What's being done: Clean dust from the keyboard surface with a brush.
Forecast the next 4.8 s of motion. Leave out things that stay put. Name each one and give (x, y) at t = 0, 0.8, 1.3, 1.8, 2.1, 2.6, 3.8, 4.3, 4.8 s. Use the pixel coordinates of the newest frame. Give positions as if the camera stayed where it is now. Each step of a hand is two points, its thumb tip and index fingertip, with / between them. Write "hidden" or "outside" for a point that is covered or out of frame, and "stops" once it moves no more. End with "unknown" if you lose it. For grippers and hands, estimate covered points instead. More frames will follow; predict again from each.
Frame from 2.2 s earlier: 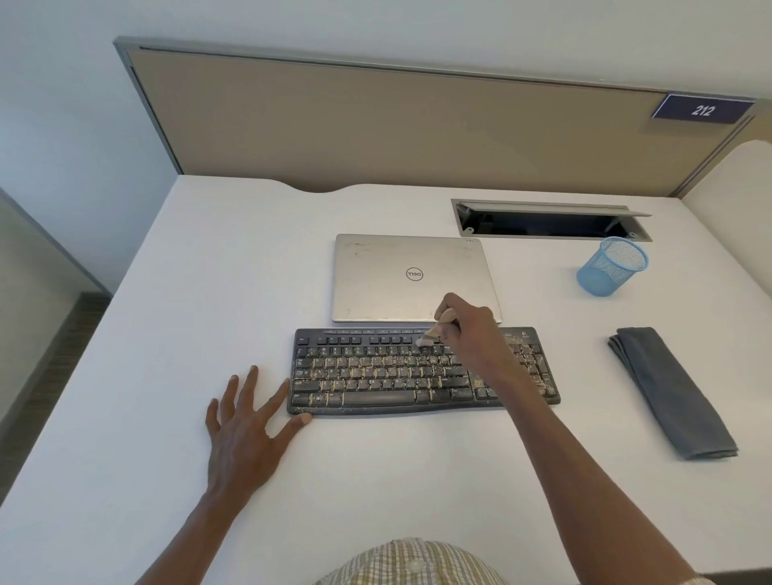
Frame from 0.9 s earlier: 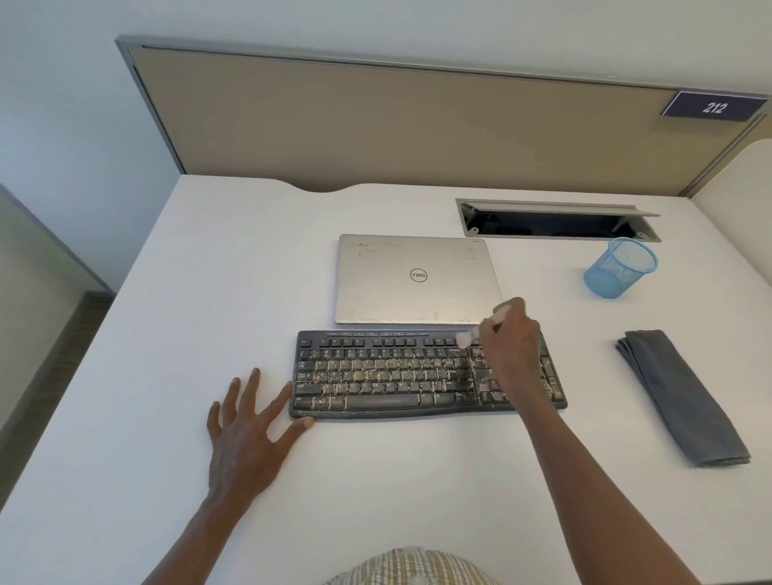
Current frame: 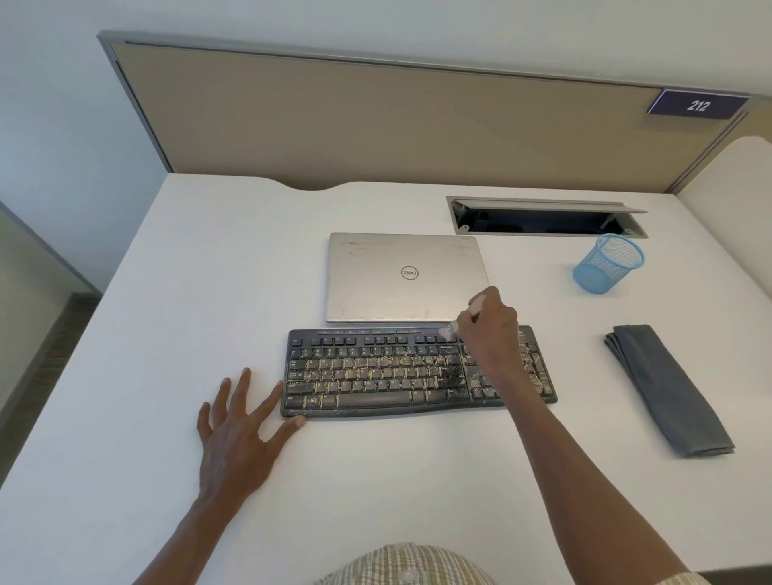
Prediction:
small wooden-handled paintbrush: (461, 321) (439, 319) (428, 323) (488, 325) (480, 325) (392, 329) (280, 345) (272, 368) (296, 313)
left hand: (295, 419)/(278, 387) (295, 418)/(279, 386) (295, 418)/(279, 387) (294, 419)/(279, 388) (295, 418)/(279, 386) (294, 417)/(278, 384) (292, 415)/(267, 381) (289, 414)/(264, 380) (291, 415)/(275, 382)
right hand: (471, 312)/(477, 308) (449, 311)/(455, 305) (437, 311)/(441, 306) (500, 318)/(504, 314) (489, 317)/(493, 314) (406, 322)/(413, 316) (284, 338)/(280, 329) (275, 359)/(272, 348) (304, 303)/(306, 292)

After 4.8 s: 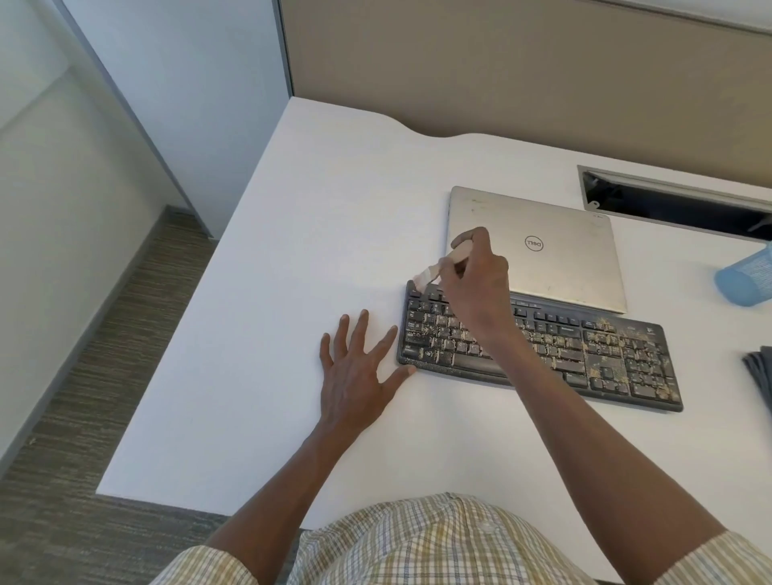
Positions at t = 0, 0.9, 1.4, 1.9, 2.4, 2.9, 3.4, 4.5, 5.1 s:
small wooden-handled paintbrush: (440, 265) (433, 280) (439, 277) (438, 278) (437, 286) (423, 287) (452, 277) (455, 295) (446, 293)
right hand: (450, 257)/(456, 245) (441, 271)/(446, 261) (449, 270)/(454, 257) (447, 274)/(452, 261) (448, 278)/(448, 268) (436, 282)/(425, 273) (462, 268)/(468, 257) (466, 282)/(473, 272) (459, 279)/(466, 268)

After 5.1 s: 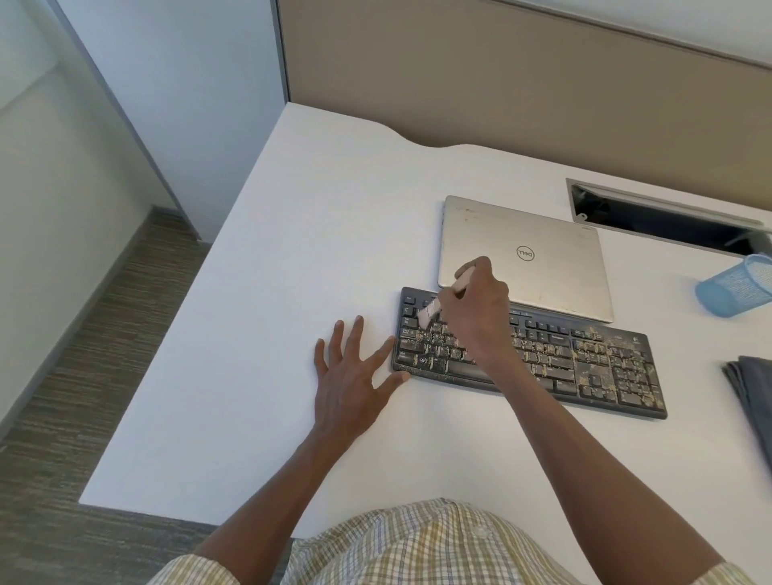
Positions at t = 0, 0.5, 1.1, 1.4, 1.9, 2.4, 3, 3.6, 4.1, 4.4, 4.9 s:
small wooden-handled paintbrush: (442, 300) (432, 300) (462, 284) (465, 296) (455, 302) (446, 307) (446, 303) (439, 304) (460, 310) (476, 292) (469, 302)
right hand: (454, 286)/(461, 276) (439, 287)/(445, 277) (476, 276)/(482, 266) (478, 287)/(485, 278) (467, 288)/(475, 278) (456, 293)/(461, 284) (455, 289)/(461, 281) (458, 297)/(449, 294) (474, 306)/(465, 297) (486, 286)/(495, 277) (481, 293)/(487, 285)

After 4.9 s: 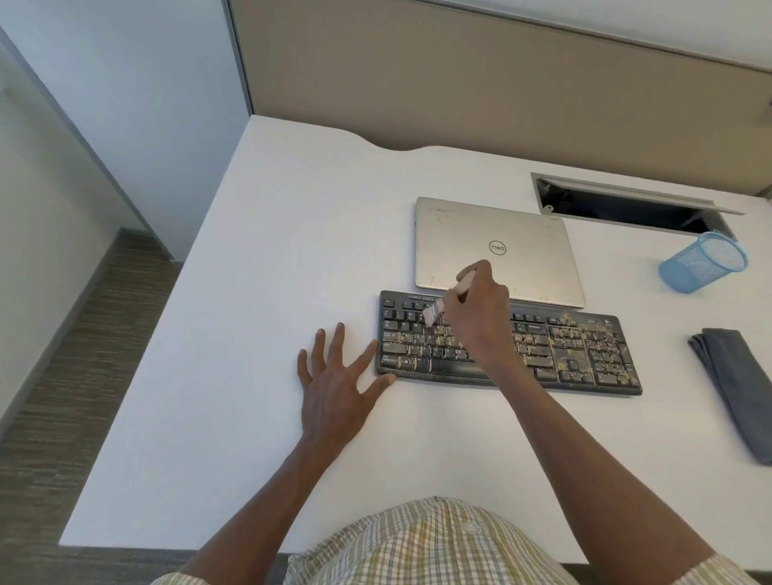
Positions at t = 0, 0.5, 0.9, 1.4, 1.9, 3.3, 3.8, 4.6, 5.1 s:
small wooden-handled paintbrush: (446, 300) (458, 307) (461, 297) (475, 295) (471, 307) (478, 305) (429, 298) (456, 311) (455, 310)
right hand: (456, 290)/(462, 282) (467, 296)/(475, 288) (472, 289)/(479, 280) (490, 285)/(496, 275) (480, 294)/(488, 286) (491, 293)/(496, 283) (444, 292)/(437, 283) (472, 300)/(458, 295) (471, 300)/(462, 296)

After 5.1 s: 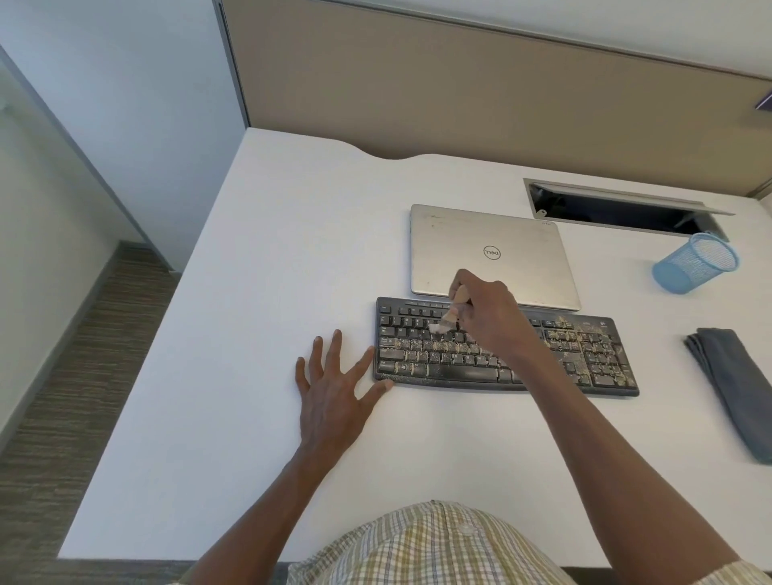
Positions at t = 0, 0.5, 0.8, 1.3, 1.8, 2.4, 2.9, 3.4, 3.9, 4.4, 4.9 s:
small wooden-handled paintbrush: (450, 315) (443, 314) (434, 307) (447, 309) (458, 299) (483, 309) (506, 306) (494, 314) (482, 311) (481, 313) (512, 307)
right hand: (466, 304)/(456, 300) (463, 302)/(453, 299) (454, 298)/(442, 292) (464, 302)/(454, 297) (472, 287)/(476, 277) (499, 300)/(505, 292) (521, 296)/(530, 288) (503, 303)/(512, 295) (491, 302)/(498, 293) (490, 303)/(495, 294) (526, 298)/(536, 287)

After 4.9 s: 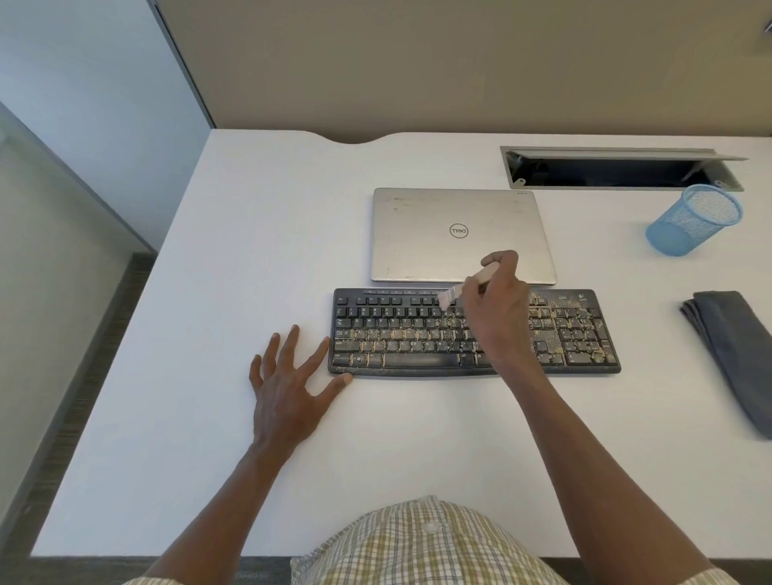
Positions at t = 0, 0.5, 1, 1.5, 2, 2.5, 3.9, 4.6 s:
small wooden-handled paintbrush: (463, 287) (460, 293) (461, 293) (476, 290) (473, 299) (470, 298) (441, 304) (456, 294)
right hand: (478, 277)/(487, 264) (471, 280)/(477, 270) (471, 282)/(478, 270) (490, 280)/(498, 269) (482, 284)/(489, 273) (480, 283)/(484, 273) (456, 296)/(444, 291) (468, 285)/(458, 279)

